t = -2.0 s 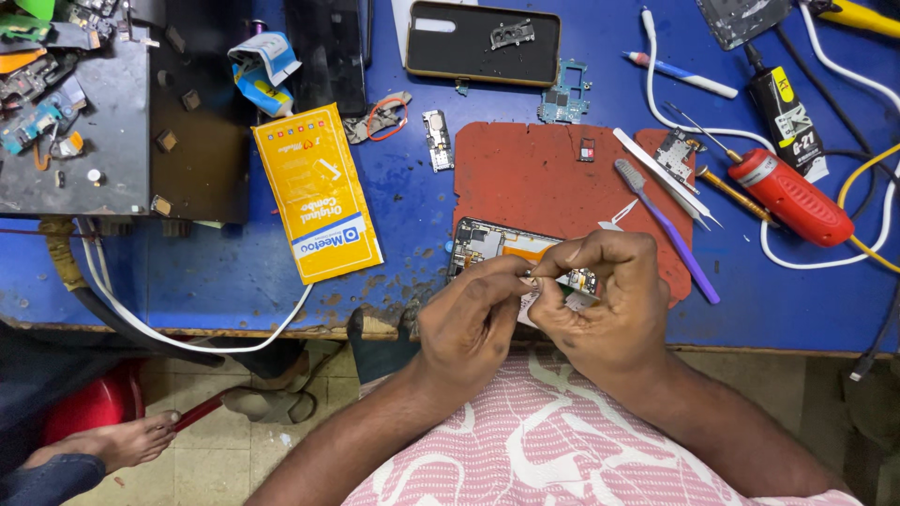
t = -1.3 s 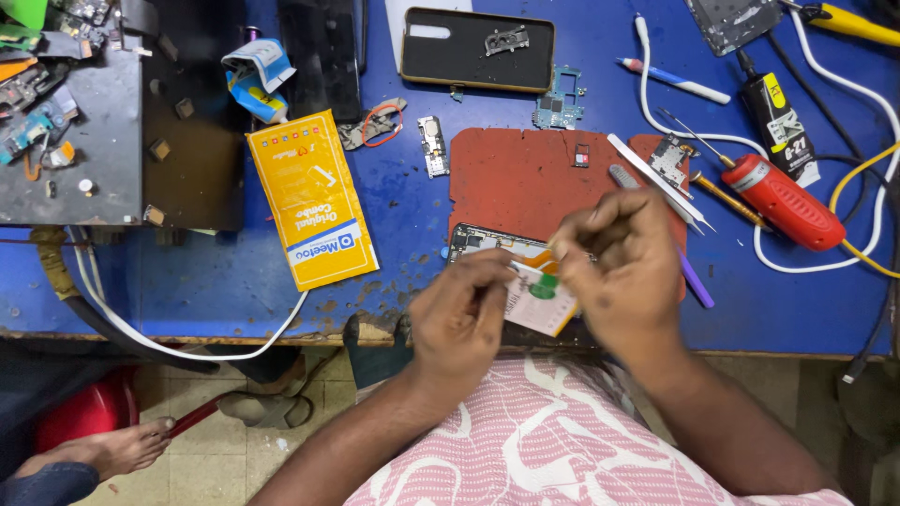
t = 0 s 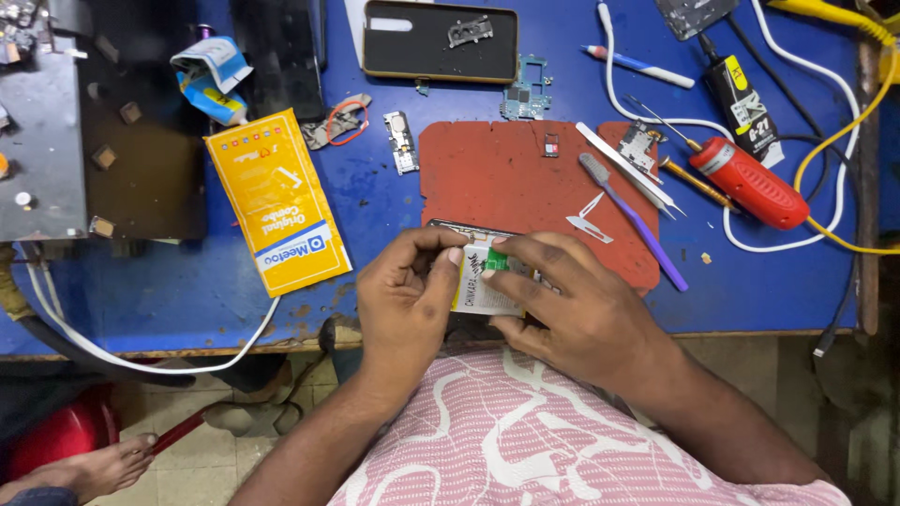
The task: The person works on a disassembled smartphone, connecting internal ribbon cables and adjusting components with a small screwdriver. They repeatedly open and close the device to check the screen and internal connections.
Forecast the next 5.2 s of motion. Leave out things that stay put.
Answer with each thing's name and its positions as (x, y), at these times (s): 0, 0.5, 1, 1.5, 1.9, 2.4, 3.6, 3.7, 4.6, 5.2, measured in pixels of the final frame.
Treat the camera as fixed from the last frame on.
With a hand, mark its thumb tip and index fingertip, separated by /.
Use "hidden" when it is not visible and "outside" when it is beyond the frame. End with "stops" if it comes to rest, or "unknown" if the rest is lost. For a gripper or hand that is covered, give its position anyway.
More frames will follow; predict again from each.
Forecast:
disassembled smartphone: (498, 260) (498, 260) (498, 260) (482, 269) stops
white phone battery with yellow edges and green tab: (489, 280) (502, 291) (523, 270) (497, 272) stops
left hand: (455, 252)/(462, 239) (471, 257)/(474, 246) (402, 262)/(397, 236) (436, 297)/(434, 242) (433, 296)/(431, 240) (465, 325)/(474, 292) (465, 324)/(473, 295) (464, 326)/(473, 298) stops
right hand: (497, 327)/(491, 278) (514, 333)/(504, 286) (528, 314)/(522, 264) (502, 318)/(492, 267) (498, 321)/(488, 269) (500, 272)/(493, 250) (472, 260)/(465, 240) (470, 260)/(466, 240) (507, 257)/(472, 231) (496, 278)/(458, 243)

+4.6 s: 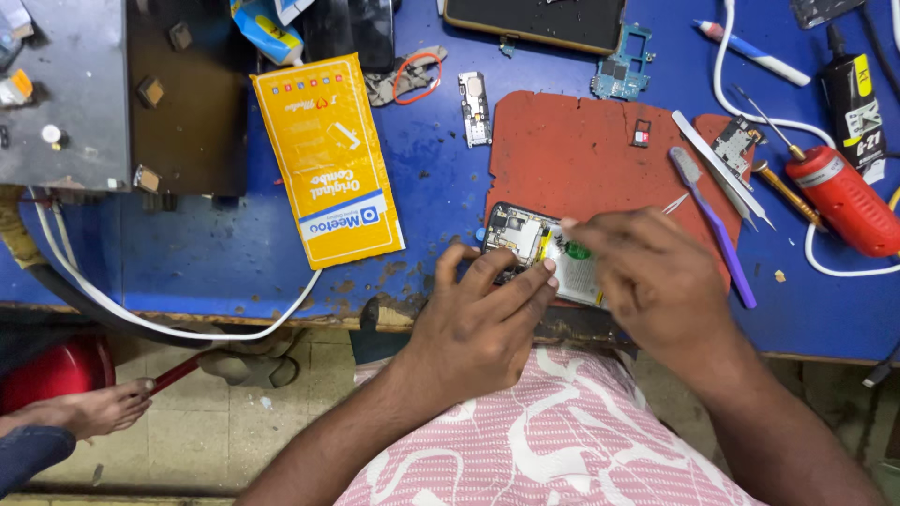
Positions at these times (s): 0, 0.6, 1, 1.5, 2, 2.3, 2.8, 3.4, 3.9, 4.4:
left hand: (525, 324)/(547, 288) (525, 322)/(549, 285) (528, 321)/(550, 284) (546, 292)/(538, 239) (550, 300)/(537, 241) (546, 301)/(539, 239) (550, 303)/(534, 251) (550, 305)/(538, 249) (552, 305)/(545, 248) (544, 326)/(546, 248)
right hand: (597, 254)/(565, 220) (576, 274)/(545, 231) (609, 262)/(582, 224) (572, 314)/(586, 253) (570, 318)/(584, 257) (572, 319)/(584, 258) (576, 317)/(577, 248) (575, 315)/(573, 244) (575, 317)/(570, 246) (581, 335)/(582, 260)

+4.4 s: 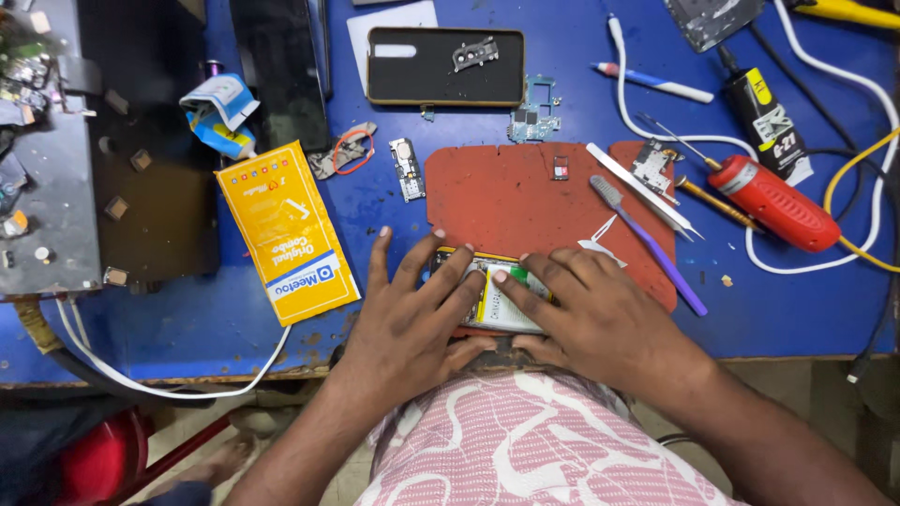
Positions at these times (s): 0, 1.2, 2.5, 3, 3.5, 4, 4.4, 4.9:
disassembled smartphone: (503, 292) (509, 312) (497, 269) stops
left hand: (487, 349)/(474, 276) (490, 356)/(484, 286) (485, 268)/(484, 239) stops
right hand: (521, 352)/(504, 282) (547, 331)/(524, 291) (540, 303)/(550, 251) stops

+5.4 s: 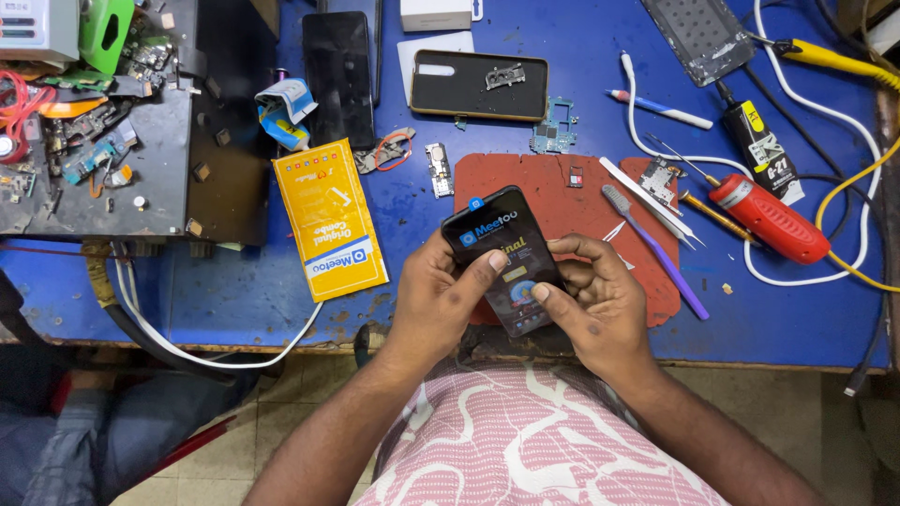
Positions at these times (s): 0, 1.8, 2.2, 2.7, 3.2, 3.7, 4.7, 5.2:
disassembled smartphone: (506, 260) (503, 259) (503, 259) (506, 259) (517, 312) (514, 318) (505, 326) (500, 303)
white phone battery with yellow edges and green tab: hidden hidden hidden hidden (533, 307) (526, 315) (518, 323) (515, 303)
left hand: (498, 256)/(498, 231) (496, 257)/(495, 229) (496, 255)/(497, 228) (488, 266)/(487, 234) (471, 312)/(458, 282) (462, 325)/(470, 297) (470, 330)/(459, 295) (461, 361)/(431, 237)
right hand: (541, 291)/(553, 246) (537, 289)/(547, 246) (538, 290)/(549, 246) (537, 298)/(537, 264) (556, 295)/(551, 289) (552, 314)/(544, 299) (549, 321)/(539, 306) (537, 310)/(528, 301)

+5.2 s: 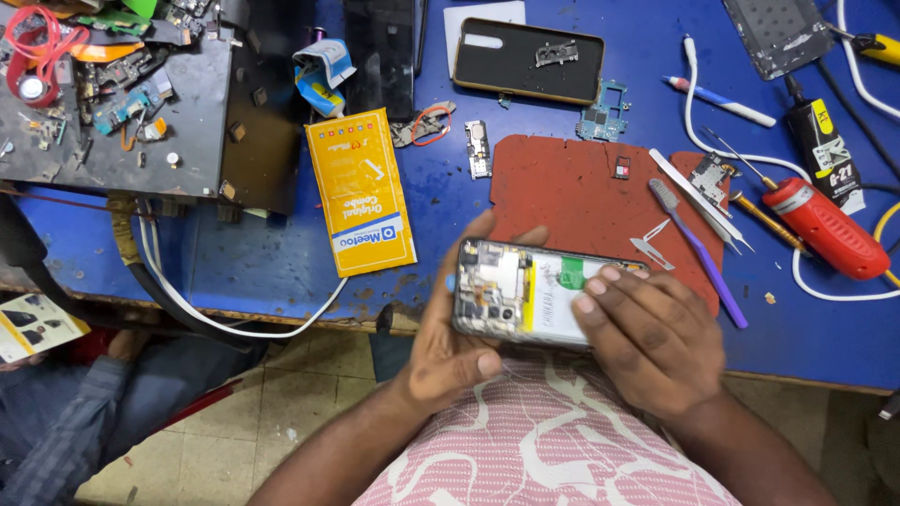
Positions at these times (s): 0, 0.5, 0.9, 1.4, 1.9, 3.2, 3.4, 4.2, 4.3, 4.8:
disassembled smartphone: (548, 297) (521, 297) (532, 299) (535, 300) (527, 299) (528, 303) (530, 305) (528, 305) (525, 301) (520, 290)
white phone battery with yellow edges and green tab: (564, 298) (535, 311) (550, 320) (550, 319) (543, 316) (541, 325) (543, 326) (541, 327) (541, 322) (536, 312)
left hand: (505, 353)/(480, 221) (517, 319)/(511, 224) (528, 327)/(530, 230) (537, 325)/(537, 232) (522, 319)/(538, 223) (523, 329)/(541, 228) (524, 329)/(542, 232) (522, 326)/(542, 232) (521, 323)/(539, 227) (515, 309)/(535, 225)
right hand: (584, 307)/(577, 296) (545, 324)/(556, 279) (551, 288)/(578, 256) (567, 269)/(595, 236) (572, 273)/(591, 240) (547, 285)/(546, 260) (553, 291)/(551, 256) (558, 294)/(545, 256) (553, 289)/(547, 249) (546, 290)/(534, 266)

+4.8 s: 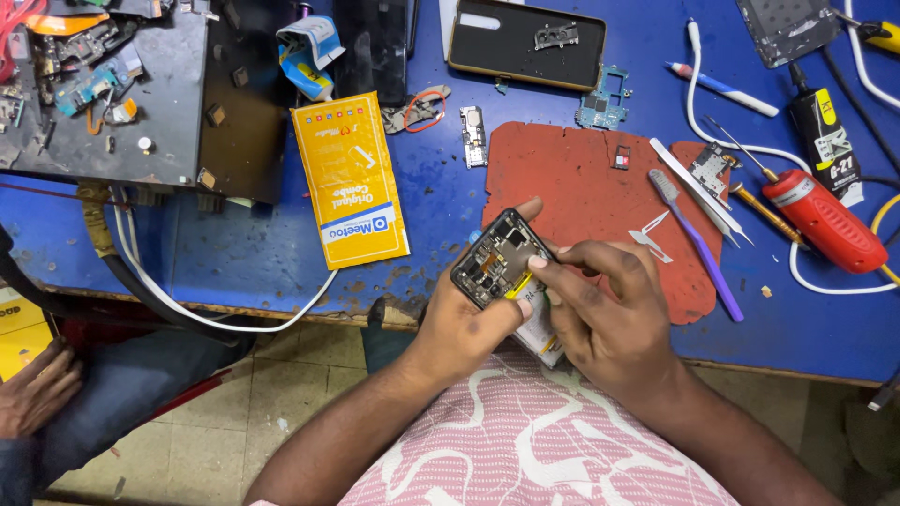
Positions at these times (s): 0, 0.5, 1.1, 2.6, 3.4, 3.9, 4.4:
disassembled smartphone: (523, 287) (536, 269) (543, 265) (532, 287) (542, 280) (557, 277) (558, 265)
white phone battery with yellow edges and green tab: (539, 309) (550, 283) (558, 276) (543, 295) (549, 284) hidden hidden
left hand: (517, 305)/(540, 221) (542, 318)/(512, 195) (544, 305)/(494, 182) (530, 331)/(466, 207) (532, 334)/(471, 209) (531, 307)/(468, 180) (533, 271)/(540, 237)
right hand: (548, 288)/(539, 262) (524, 319)/(539, 237) (557, 317)/(546, 235) (553, 318)/(537, 243) (560, 304)/(556, 232) (590, 318)/(546, 252) (605, 303)/(530, 265)

